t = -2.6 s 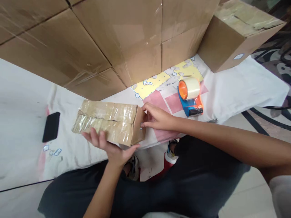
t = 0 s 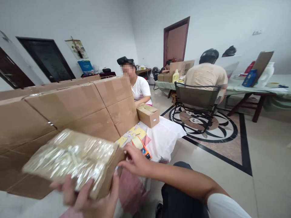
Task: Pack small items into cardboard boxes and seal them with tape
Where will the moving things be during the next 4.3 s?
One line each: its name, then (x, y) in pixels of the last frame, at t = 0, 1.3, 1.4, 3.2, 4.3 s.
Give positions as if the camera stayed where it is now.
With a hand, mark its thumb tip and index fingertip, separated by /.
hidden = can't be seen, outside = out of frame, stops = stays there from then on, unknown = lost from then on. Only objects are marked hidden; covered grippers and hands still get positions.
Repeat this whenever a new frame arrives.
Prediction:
taped cardboard box: (75, 162) (157, 117) (157, 117) (102, 134) (102, 134)
small cardboard box with flaps: hidden outside outside (57, 204) (59, 206)
left hand: (116, 176)/(94, 182) (165, 126)/(160, 118) (162, 126)/(156, 116) outside outside
right hand: (117, 168)/(122, 155) (167, 129)/(167, 121) (164, 129)/(166, 120) (86, 166)/(90, 167) (93, 155)/(89, 145)

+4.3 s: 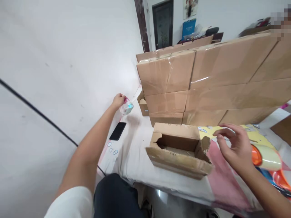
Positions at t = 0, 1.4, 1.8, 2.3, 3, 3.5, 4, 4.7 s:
small cardboard box with flaps: (179, 151) (177, 161) (174, 158) (173, 158) (172, 158) (178, 163) (180, 165) (191, 172)
pink and teal plastic packet: (127, 107) (170, 135) (167, 133) (163, 146) (176, 152) (176, 152) (176, 152) hidden
left hand: (126, 94)/(125, 95) (161, 145)/(160, 136) (150, 138)/(151, 127) unknown
right hand: (216, 136)/(222, 125) (167, 149)/(167, 127) (169, 151)/(163, 125) (171, 159)/(165, 148) (223, 147)/(215, 141) (202, 161)/(202, 142) (233, 204)/(216, 155) (219, 163)/(221, 151)

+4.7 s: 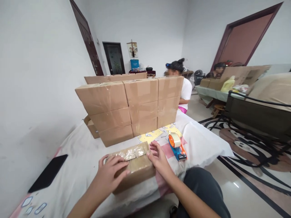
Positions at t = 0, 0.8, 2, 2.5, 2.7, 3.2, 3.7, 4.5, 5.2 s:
small cardboard box with flaps: (132, 167) (138, 177) (134, 177) stops
orange and blue tape dispenser: (177, 146) (180, 151) (188, 159) (189, 161) (190, 162) (191, 165) (191, 166) (184, 154) (188, 159)
strip of clear tape: hidden hidden hidden hidden hidden hidden hidden (170, 165) (127, 159)
left hand: (126, 169)/(127, 165) (139, 163)/(136, 154) (189, 172)/(186, 177) (190, 182)/(187, 188) (195, 186)/(191, 189) (196, 193)/(192, 195) (189, 190)/(184, 194) (164, 172)/(161, 165) (115, 162)/(113, 153)
right hand: (149, 151)/(152, 143) (181, 144)/(179, 145) (196, 153)/(189, 159) unknown

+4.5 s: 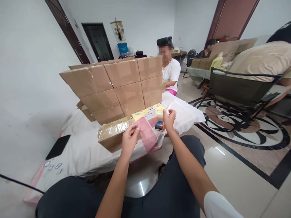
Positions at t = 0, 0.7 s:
strip of clear tape: (145, 124) (112, 122)
left hand: (139, 128)/(139, 126) (102, 123)/(100, 119)
right hand: (163, 110)/(165, 111) (122, 117)/(123, 120)

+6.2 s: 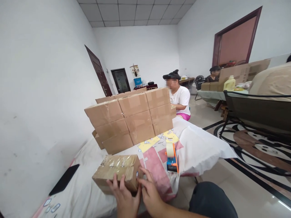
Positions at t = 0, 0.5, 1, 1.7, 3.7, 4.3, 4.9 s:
small cardboard box with flaps: (117, 173) (117, 174) (117, 174) (116, 173) (120, 169) (121, 168) (121, 167)
right hand: (143, 189)/(134, 182) (141, 187)/(137, 182) (141, 179)/(136, 179) (143, 184)/(136, 177) (162, 135)/(160, 136) (167, 135)/(167, 135) (164, 136)/(163, 137)

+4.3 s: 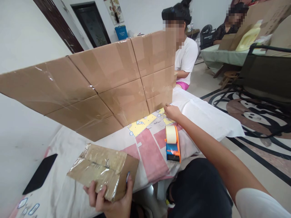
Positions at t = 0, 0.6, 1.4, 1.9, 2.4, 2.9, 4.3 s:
small cardboard box with flaps: (105, 171) (105, 169) (103, 173) (102, 173) (101, 176) (98, 175) (238, 100)
small blue-edged white label: hidden hidden hidden (169, 108) (130, 178) (128, 177) hidden
left hand: (130, 176)/(109, 188) (130, 174)/(110, 187) (130, 175)/(109, 185) (130, 176)/(109, 185) (129, 178)/(108, 186) (128, 180)/(108, 188) (224, 121)/(219, 103)
right hand: (166, 112)/(165, 112) (162, 114)/(161, 114) (160, 115)/(158, 116) (168, 108)/(167, 109) (130, 175)/(131, 174) (129, 176)/(129, 177) (224, 120)/(231, 114)

